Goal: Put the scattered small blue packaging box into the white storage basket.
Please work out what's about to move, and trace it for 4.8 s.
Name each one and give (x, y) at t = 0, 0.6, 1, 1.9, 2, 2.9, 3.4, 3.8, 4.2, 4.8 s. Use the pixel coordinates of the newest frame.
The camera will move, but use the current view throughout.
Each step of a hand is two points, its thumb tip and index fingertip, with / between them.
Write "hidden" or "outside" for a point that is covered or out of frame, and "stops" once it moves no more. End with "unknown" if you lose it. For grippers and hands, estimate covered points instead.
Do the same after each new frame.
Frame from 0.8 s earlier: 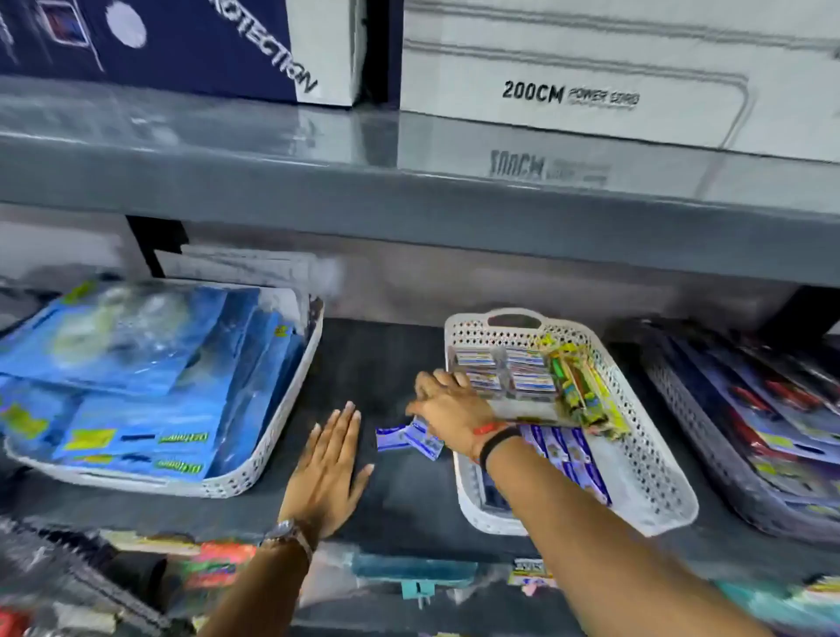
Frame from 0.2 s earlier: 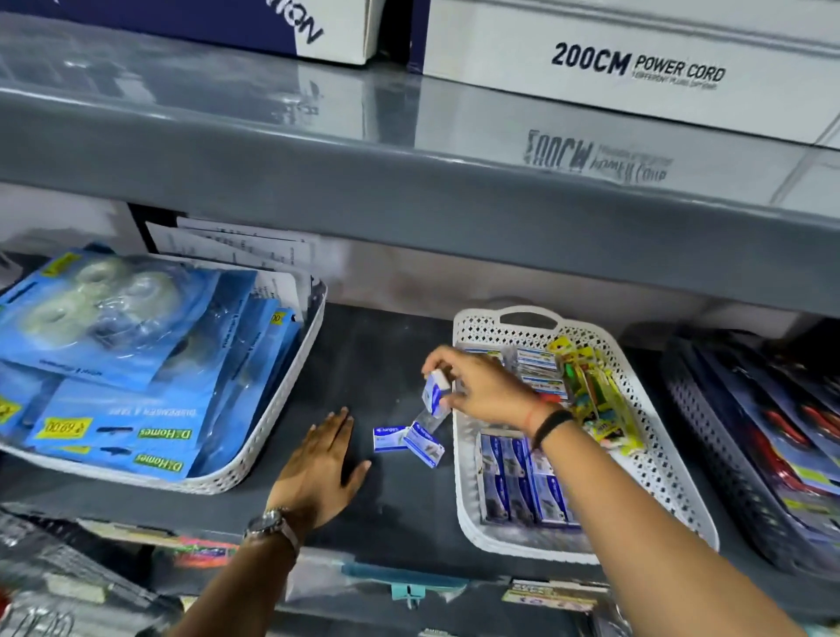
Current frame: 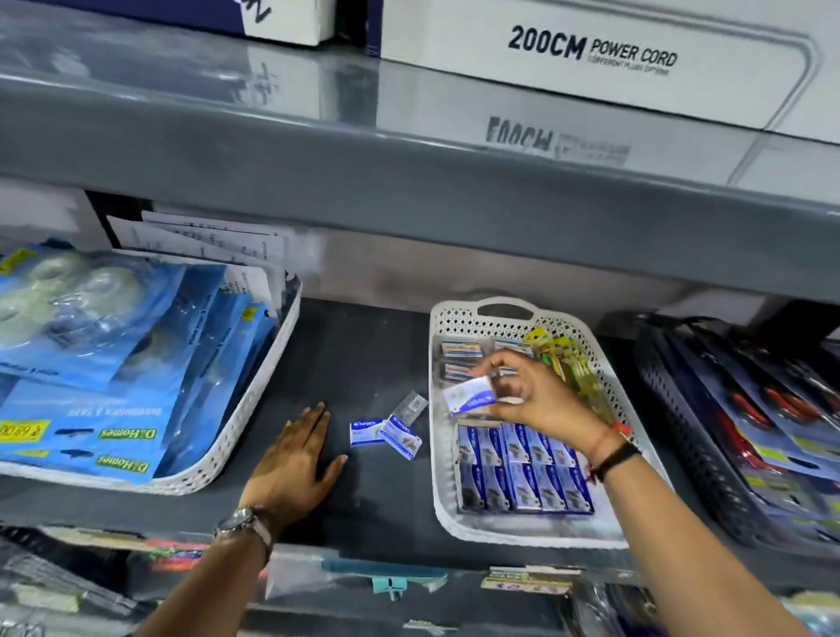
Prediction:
small blue packaging box: (469, 395) (479, 442) (471, 443) hidden hidden (470, 439) stops
small blue packaging box: (400, 437) (400, 437) (400, 437) (402, 441) (400, 440) (497, 440) stops
small blue packaging box: (409, 408) (409, 408) (409, 408) (409, 408) (409, 408) (409, 408) (409, 408) (397, 418) (428, 368) (524, 434)
right hand: (484, 414)/(475, 379) (493, 440)/(469, 413) (470, 448)/(474, 423) (387, 424)/(386, 414) (388, 422)/(382, 411) (488, 440)/(496, 410) (465, 388)/(457, 368) (405, 419)/(411, 391) (435, 396)/(412, 347) (516, 462)/(502, 407)

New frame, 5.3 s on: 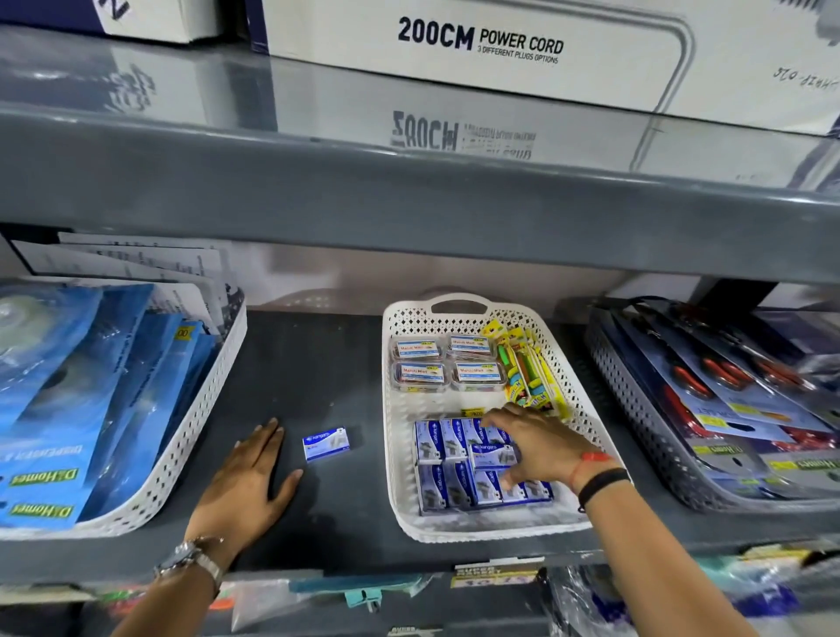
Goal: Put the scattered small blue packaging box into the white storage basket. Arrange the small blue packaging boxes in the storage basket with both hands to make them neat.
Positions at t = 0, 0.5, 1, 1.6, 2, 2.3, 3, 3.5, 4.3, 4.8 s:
small blue packaging box: (492, 456) (434, 480) (432, 484) (432, 484) (432, 485) (432, 485) (442, 473) (432, 481) stops
small blue packaging box: (325, 443) (325, 443) (325, 443) (321, 445) (426, 381) (457, 477) (469, 472) (459, 480) stops
left hand: (301, 473)/(277, 425) (305, 469)/(277, 423) (303, 472)/(277, 421) (301, 463)/(277, 427) (304, 464)/(279, 420) (298, 471)/(276, 425) (458, 493)/(453, 381) (441, 511)/(441, 406) stops
right hand: (495, 482)/(481, 423) (422, 490)/(438, 461) (425, 490)/(442, 467) (339, 449)/(326, 425) (414, 395)/(415, 348) (442, 485)/(456, 469) (480, 515)/(460, 405) (463, 510)/(449, 404) (494, 508)/(477, 397) (523, 508)/(487, 401)

